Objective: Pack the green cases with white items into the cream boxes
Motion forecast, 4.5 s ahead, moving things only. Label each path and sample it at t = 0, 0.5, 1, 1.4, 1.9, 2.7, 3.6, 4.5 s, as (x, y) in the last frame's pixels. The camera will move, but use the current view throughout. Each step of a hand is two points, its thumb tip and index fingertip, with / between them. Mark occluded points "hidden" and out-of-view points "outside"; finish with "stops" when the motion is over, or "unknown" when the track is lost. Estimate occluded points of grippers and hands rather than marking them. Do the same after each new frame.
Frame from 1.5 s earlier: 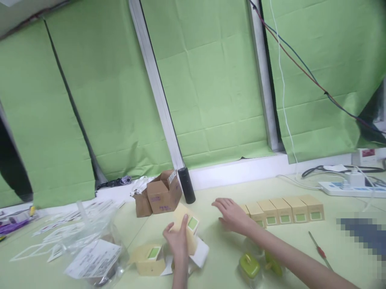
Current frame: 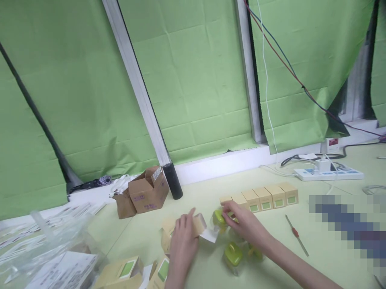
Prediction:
cream box with green label: (197, 224) (202, 215) (189, 205) (180, 203) stops
cream box with green label: (226, 201) (226, 201) (224, 201) (222, 200) (214, 213) (199, 215) hidden (190, 210)
cream box with green label: (239, 201) (239, 201) (239, 201) (239, 201) (239, 201) (239, 201) (239, 201) (210, 210)
green case with loop: (220, 218) (223, 225) (227, 232) stops
left hand: (190, 237)/(195, 213) (206, 211)/(206, 212) (191, 197)/(187, 199) (208, 209)/(194, 188) (215, 220)/(208, 201) (196, 226)/(199, 210) unknown
right hand: (226, 215)/(225, 217) (220, 224)/(208, 220) (217, 205)/(209, 194) (219, 212)/(219, 197) (217, 222)/(210, 206) (222, 199)/(219, 202) (221, 210)/(211, 203) (217, 224)/(222, 213)

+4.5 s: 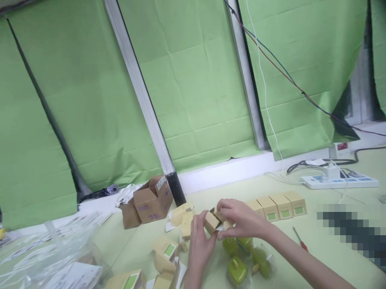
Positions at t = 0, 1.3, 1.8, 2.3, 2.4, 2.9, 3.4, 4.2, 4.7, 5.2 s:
cream box with green label: (212, 222) (205, 222) (191, 220) (185, 241) stops
cream box with green label: (255, 209) (255, 209) (240, 214) (225, 218) (220, 221) (217, 220) (217, 224) (203, 218) (208, 219) (200, 227)
left hand: (212, 230)/(207, 211) (209, 218)/(210, 219) (197, 219)/(182, 219) (225, 231)/(211, 207) (222, 232)/(212, 208) (214, 233)/(216, 216) (214, 235)/(217, 218) (208, 218)/(204, 215) (208, 219)/(211, 218) (205, 222)/(187, 219)
right hand: (219, 237)/(223, 224) (221, 228)/(211, 226) (245, 215)/(233, 202) (238, 221)/(231, 209) (231, 223)/(225, 214) (227, 218)/(224, 220) (229, 219)/(222, 223) (242, 203)/(241, 197) (220, 226)/(210, 223) (259, 210)/(242, 198)

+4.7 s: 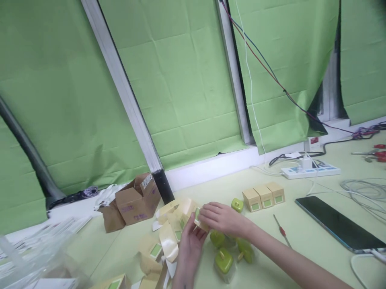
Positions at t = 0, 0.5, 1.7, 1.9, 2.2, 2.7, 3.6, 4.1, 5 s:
cream box with green label: (196, 216) (187, 224) hidden hidden hidden hidden hidden hidden hidden
cream box with green label: (252, 200) (252, 200) (205, 206) (196, 218) (192, 210) (195, 210) (184, 209) (179, 209) (179, 209)
cream box with green label: (264, 197) (264, 197) (264, 197) (264, 197) (264, 197) (264, 197) (250, 200) (244, 201) (207, 216)
green case with loop: hidden hidden hidden (224, 198) (252, 214) (250, 216) (245, 219) stops
left hand: (196, 216)/(199, 215) (193, 219)/(174, 217) (209, 222)/(216, 213) (198, 221)/(197, 208) (192, 210)/(179, 208) (194, 209)/(196, 207) unknown
right hand: (208, 222)/(198, 220) (244, 202)/(229, 193) (216, 209)/(216, 213) (228, 194)/(228, 196) (239, 200)/(239, 196) (210, 211)/(200, 211) (246, 199)/(231, 186) (257, 202)/(246, 195) (250, 200)/(248, 204)

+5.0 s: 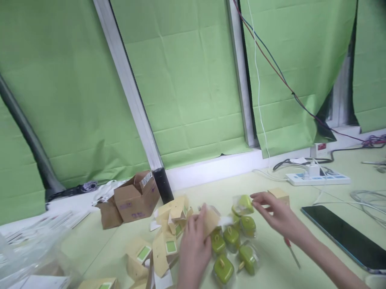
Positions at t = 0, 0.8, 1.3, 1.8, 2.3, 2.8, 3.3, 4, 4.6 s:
cream box with green label: (209, 220) (211, 215) (209, 208) (194, 221) (177, 237) stops
cream box with green label: (280, 197) (280, 197) (280, 197) (275, 193) (222, 219) (220, 217) (211, 218) (211, 217) (209, 206)
green case with loop: (242, 206) (272, 225) stops
green case with loop: hidden hidden hidden hidden hidden hidden (242, 198) (263, 212) (263, 212)
left hand: (205, 235)/(206, 208) (214, 218)/(215, 215) (212, 213)/(216, 211) unknown
right hand: (255, 206)/(253, 210) (235, 233)/(226, 231) (239, 218)/(229, 216) (267, 193)/(264, 186) (233, 226)/(238, 225) (236, 230)/(225, 223) (251, 193)/(247, 195) (234, 223)/(224, 219) (240, 221)/(233, 227)

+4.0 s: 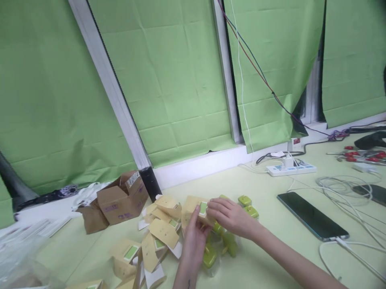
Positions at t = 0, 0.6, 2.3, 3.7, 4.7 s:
cream box with green label: (197, 210) (195, 201) (121, 256) stops
green case with loop: (209, 255) (209, 255) (205, 260) (215, 272) (215, 272)
thin metal tool with red grip: hidden hidden (210, 253) (229, 216) (208, 201)
left hand: (200, 207)/(202, 206) (196, 197)/(201, 198) (211, 267)/(200, 242) (209, 223)/(202, 213) (217, 231)/(209, 215)
right hand: (217, 214)/(208, 211) (223, 211)/(216, 217) (208, 244)/(208, 252) (230, 213)/(225, 215) (207, 202)/(206, 196)

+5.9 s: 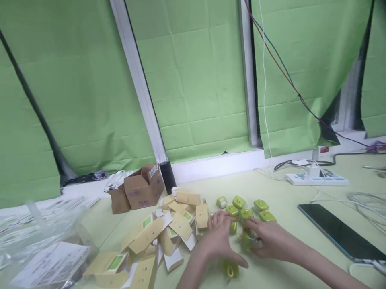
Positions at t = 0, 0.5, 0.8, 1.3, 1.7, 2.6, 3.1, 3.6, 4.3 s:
green case with loop: (249, 240) (251, 247) (251, 225) (248, 232) stops
green case with loop: (261, 206) (261, 206) (261, 206) (261, 206) (261, 206) (261, 206) (261, 206) (270, 207) (290, 186)
thin metal tool with red grip: hidden hidden hidden (238, 193) hidden hidden (254, 194) (275, 199) hidden
left hand: (247, 267)/(238, 223) (257, 265)/(250, 228) (248, 269)/(237, 224) (238, 215)/(229, 202) (236, 219)/(228, 208) (250, 221)/(243, 209) (248, 222)/(238, 206) (276, 220)/(267, 209) (275, 230)/(263, 219)
right hand: (258, 250)/(246, 236) (255, 245)/(251, 243) (250, 220)/(250, 226) (237, 193)/(238, 191) unknown

